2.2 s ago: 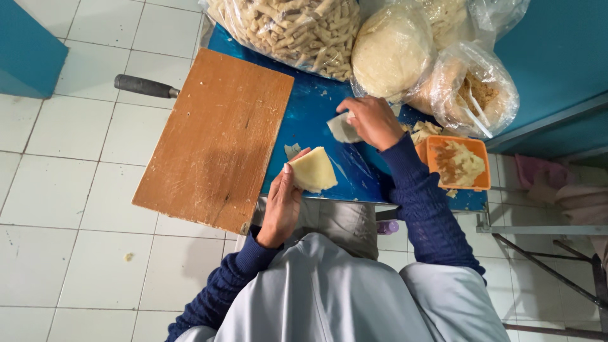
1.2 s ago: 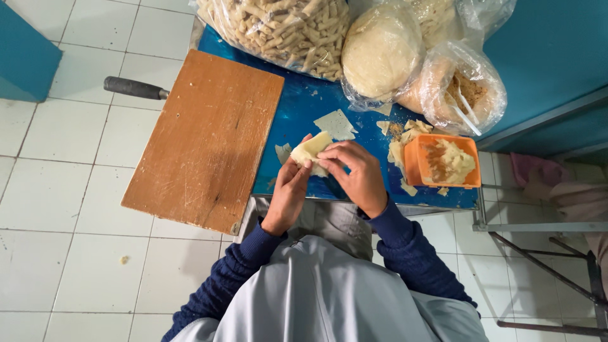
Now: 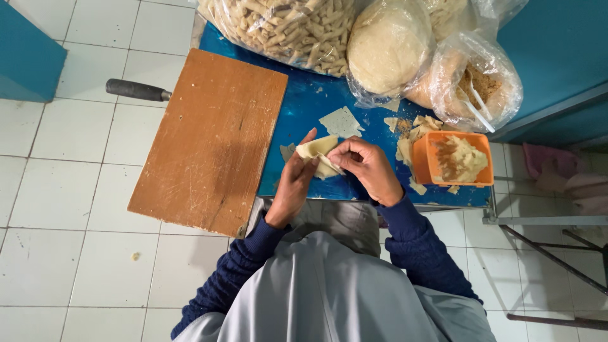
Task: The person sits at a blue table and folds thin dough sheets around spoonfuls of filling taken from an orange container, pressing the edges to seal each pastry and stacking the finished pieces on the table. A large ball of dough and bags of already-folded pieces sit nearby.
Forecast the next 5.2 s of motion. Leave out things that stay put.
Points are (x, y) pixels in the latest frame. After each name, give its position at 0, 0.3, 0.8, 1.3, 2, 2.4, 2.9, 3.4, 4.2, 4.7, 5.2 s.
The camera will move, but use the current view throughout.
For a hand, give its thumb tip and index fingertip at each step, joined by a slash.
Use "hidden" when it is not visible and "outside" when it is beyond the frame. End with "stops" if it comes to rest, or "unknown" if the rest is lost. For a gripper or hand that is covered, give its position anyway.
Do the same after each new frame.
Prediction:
thin dough sheet: hidden hidden (348, 144) (339, 121) (339, 125) (339, 125) hidden hidden hidden hidden hidden
thin dough sheet: hidden hidden hidden hidden hidden (361, 124) (341, 128) stops
left hand: (318, 160)/(315, 131) (324, 161)/(317, 131) (319, 158)/(317, 136) (312, 158)/(306, 135) (321, 154)/(316, 131) (312, 156)/(309, 144) (299, 153)/(305, 141) (309, 153)/(314, 129) (331, 155)/(322, 128) (326, 159)/(319, 130) (307, 157)/(302, 130)
right hand: (332, 158)/(331, 158) (337, 152)/(335, 153) (360, 129)/(351, 126) (348, 134)/(339, 117) (332, 159)/(334, 146) (368, 112)/(368, 112) (346, 142)/(345, 138) (326, 159)/(330, 149) (336, 155)/(334, 153) (332, 157)/(331, 155) (381, 117)/(380, 119)

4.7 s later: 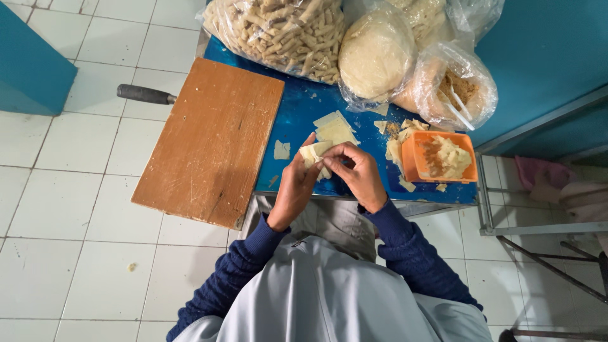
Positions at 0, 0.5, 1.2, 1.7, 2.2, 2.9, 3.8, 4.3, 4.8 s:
stack of wedge-shaped dough sheets: (315, 157) (306, 158) (307, 158) (313, 166) (298, 157) (313, 156) (311, 163) (297, 160) (310, 159)
thin dough sheet: hidden (357, 136) (338, 137) (336, 132) hidden hidden hidden hidden hidden
thin dough sheet: hidden hidden hidden (330, 153) (332, 147) (338, 136) hidden hidden hidden
left hand: (321, 163)/(314, 136) (303, 161)/(298, 136) (306, 161)/(299, 137) (313, 164)/(312, 141) (293, 159)/(290, 136) (296, 153)/(310, 135) (313, 167)/(308, 139) (298, 163)/(290, 137) (311, 162)/(305, 136)
right hand: (326, 161)/(325, 159) (373, 124)/(372, 126) (336, 152)/(333, 146) (340, 150)/(336, 149) (339, 152)/(339, 149) (320, 167)/(322, 155) (351, 145)/(347, 145) (343, 161)/(339, 156) (326, 171)/(328, 157)

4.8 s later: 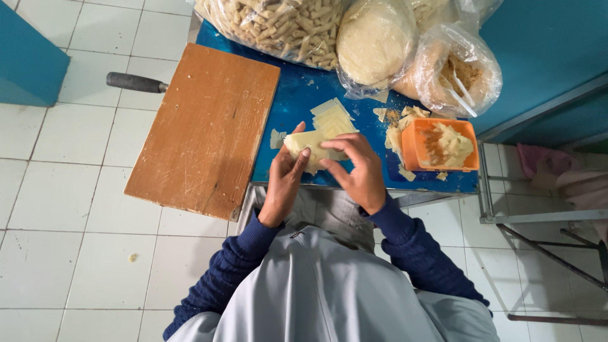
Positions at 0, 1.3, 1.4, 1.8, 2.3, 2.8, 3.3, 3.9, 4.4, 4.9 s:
stack of wedge-shaped dough sheets: (308, 148) (232, 139) (227, 145) (218, 149) stops
small dough pastry wrapper: hidden (276, 147) (275, 147) (316, 151) (332, 169) (335, 172) (330, 154) (339, 155) stops
left hand: (308, 151)/(303, 125) (225, 137)/(209, 109) (222, 140)/(205, 113) (303, 162)/(298, 140) (326, 172)/(322, 169) (327, 170)/(329, 161) (322, 155)/(320, 138) (324, 167)/(328, 152) (325, 167)/(328, 153) (322, 165)/(323, 145)
right hand: (324, 161)/(326, 146) (292, 157)/(286, 136) (285, 152)/(280, 141) (331, 139)/(321, 141) (355, 159)/(341, 146) (342, 173)/(345, 171) (337, 152)/(346, 141) (408, 177)/(421, 163) (407, 174)/(421, 161) (357, 155)/(335, 132)

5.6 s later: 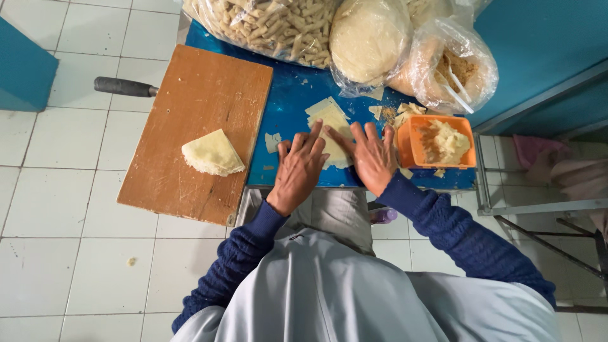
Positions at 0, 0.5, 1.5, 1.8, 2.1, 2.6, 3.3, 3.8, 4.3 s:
white plastic spoon: hidden hidden hidden hidden hidden (454, 82) (451, 67) (456, 80) (455, 80)
left hand: (326, 157)/(322, 145) (329, 156)/(322, 144) (325, 131)/(322, 111) (326, 130)/(323, 110) (325, 128)/(322, 109) (322, 129)/(321, 104) (312, 155)/(312, 131) (312, 161)/(299, 152) (309, 161)/(301, 157)
right hand: (358, 144)/(325, 125) (353, 132)/(327, 107) (352, 113)/(320, 92) (358, 110)/(329, 82) (358, 127)/(336, 103) (466, 85)/(467, 87) (459, 75)/(463, 77) (465, 82)/(465, 84) (463, 83)/(460, 82)

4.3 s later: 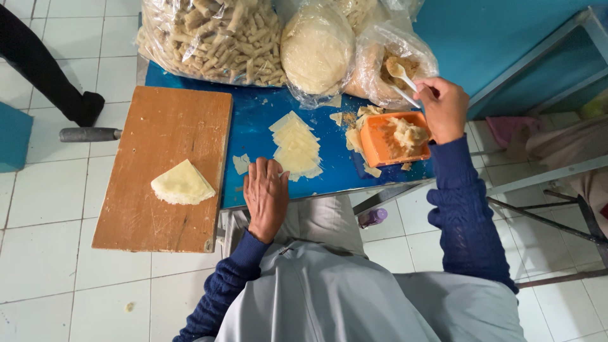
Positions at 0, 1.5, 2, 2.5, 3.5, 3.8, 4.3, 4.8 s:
white plastic spoon: (406, 78) (328, 165) (374, 138) (397, 93) stops
left hand: (287, 175)/(278, 173) (283, 174)/(292, 158) (289, 172)/(283, 168) (291, 171)/(288, 161) (294, 171)/(291, 158) (299, 168)/(296, 154) (304, 180)/(302, 165) (294, 163)/(297, 160)
right hand: (417, 79)/(415, 78) (344, 163)/(340, 161) (395, 145)/(388, 137) (376, 120)/(370, 109) (329, 164)/(331, 164) (321, 169)/(317, 157) (317, 163)/(318, 160) (312, 161)/(308, 158)

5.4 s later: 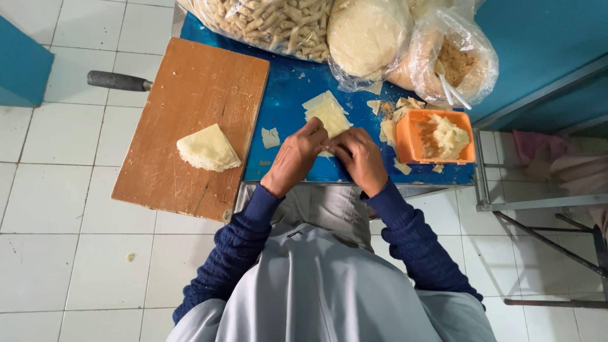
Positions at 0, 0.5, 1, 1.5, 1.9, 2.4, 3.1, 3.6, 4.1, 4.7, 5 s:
small dough pastry wrapper: (327, 145) (327, 144) (330, 140) (336, 126) (334, 118) (343, 135) (338, 143) (346, 150) stops
left hand: (323, 148)/(322, 145) (325, 146)/(324, 139) (327, 142)/(325, 136) (321, 148)/(318, 127) (322, 149)/(317, 129) (335, 138)/(334, 123) (330, 138)/(331, 139) (333, 147)/(333, 146) (338, 150)/(337, 149) stops
right hand: (331, 147)/(331, 143) (331, 145)/(332, 138) (340, 141)/(338, 132) (352, 140)/(334, 120) (341, 122)/(339, 104) (354, 131)/(347, 124) (345, 148)/(347, 136) (410, 167)/(421, 156) (403, 161)/(416, 157) (390, 160)/(398, 153) (354, 168)/(355, 153)

